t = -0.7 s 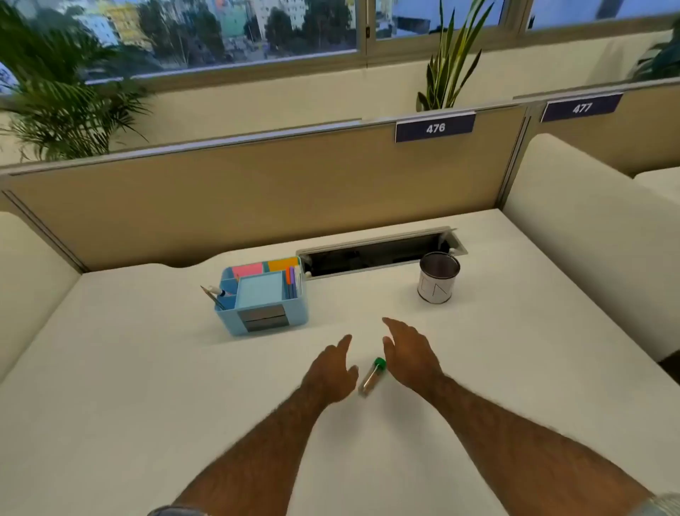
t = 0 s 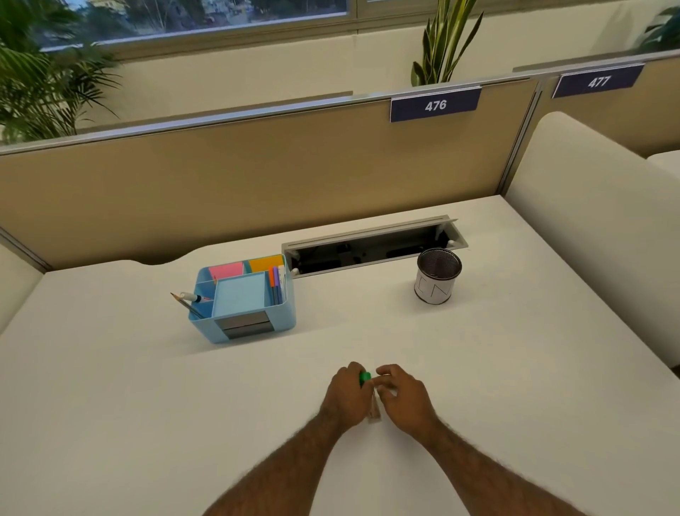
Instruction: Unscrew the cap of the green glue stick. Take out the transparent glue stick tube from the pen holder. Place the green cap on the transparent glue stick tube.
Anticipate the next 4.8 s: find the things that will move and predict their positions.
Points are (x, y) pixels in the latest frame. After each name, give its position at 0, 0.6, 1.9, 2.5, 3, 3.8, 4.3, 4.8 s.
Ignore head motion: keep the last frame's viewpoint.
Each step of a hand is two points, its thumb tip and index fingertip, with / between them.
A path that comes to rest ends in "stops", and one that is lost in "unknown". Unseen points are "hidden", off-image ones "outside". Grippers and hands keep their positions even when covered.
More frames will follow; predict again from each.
green cap: (365, 377) (352, 351) (342, 355) (329, 361) (328, 364) (331, 363) (333, 358) (333, 357)
transparent glue stick tube: (372, 402) (360, 369) (354, 368) (400, 301) (446, 265) (437, 254) (372, 340) (354, 366)
left hand: (368, 380)/(363, 376) (359, 355)/(356, 345) (339, 352)/(338, 348) (325, 353)/(330, 358) (325, 357)/(328, 360) (328, 357)/(329, 363) (330, 355)/(331, 356) (330, 354)/(332, 355)
right hand: (382, 390)/(378, 375) (360, 373)/(357, 380) (351, 376)/(361, 387) (400, 310)/(401, 296) (456, 271)/(454, 255) (443, 258)/(446, 249) (375, 348)/(374, 335) (353, 375)/(352, 360)

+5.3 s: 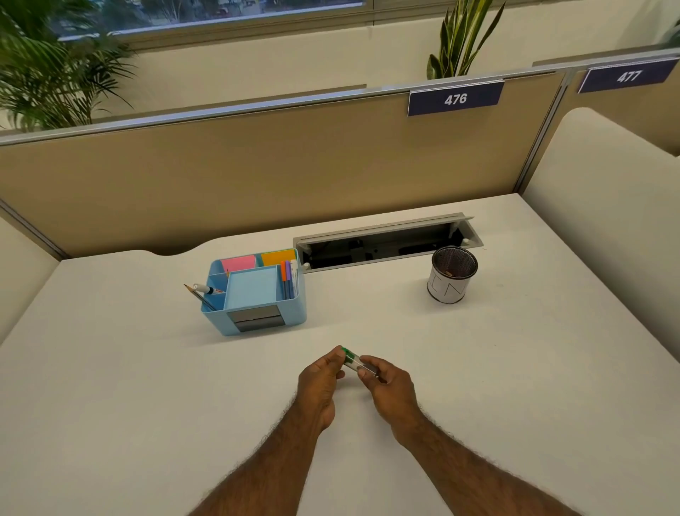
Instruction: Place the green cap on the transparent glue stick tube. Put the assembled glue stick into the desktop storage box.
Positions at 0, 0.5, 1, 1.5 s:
green cap: (347, 354) (331, 348) (292, 284) (267, 284)
transparent glue stick tube: (363, 367) (341, 359) (279, 290) (249, 289)
left hand: (342, 354)/(345, 354) (337, 352)/(331, 344) (255, 327)/(231, 299) (256, 334)/(230, 304)
right hand: (361, 371)/(361, 359) (334, 368)/(346, 361) (281, 296)/(286, 278) (257, 291)/(261, 279)

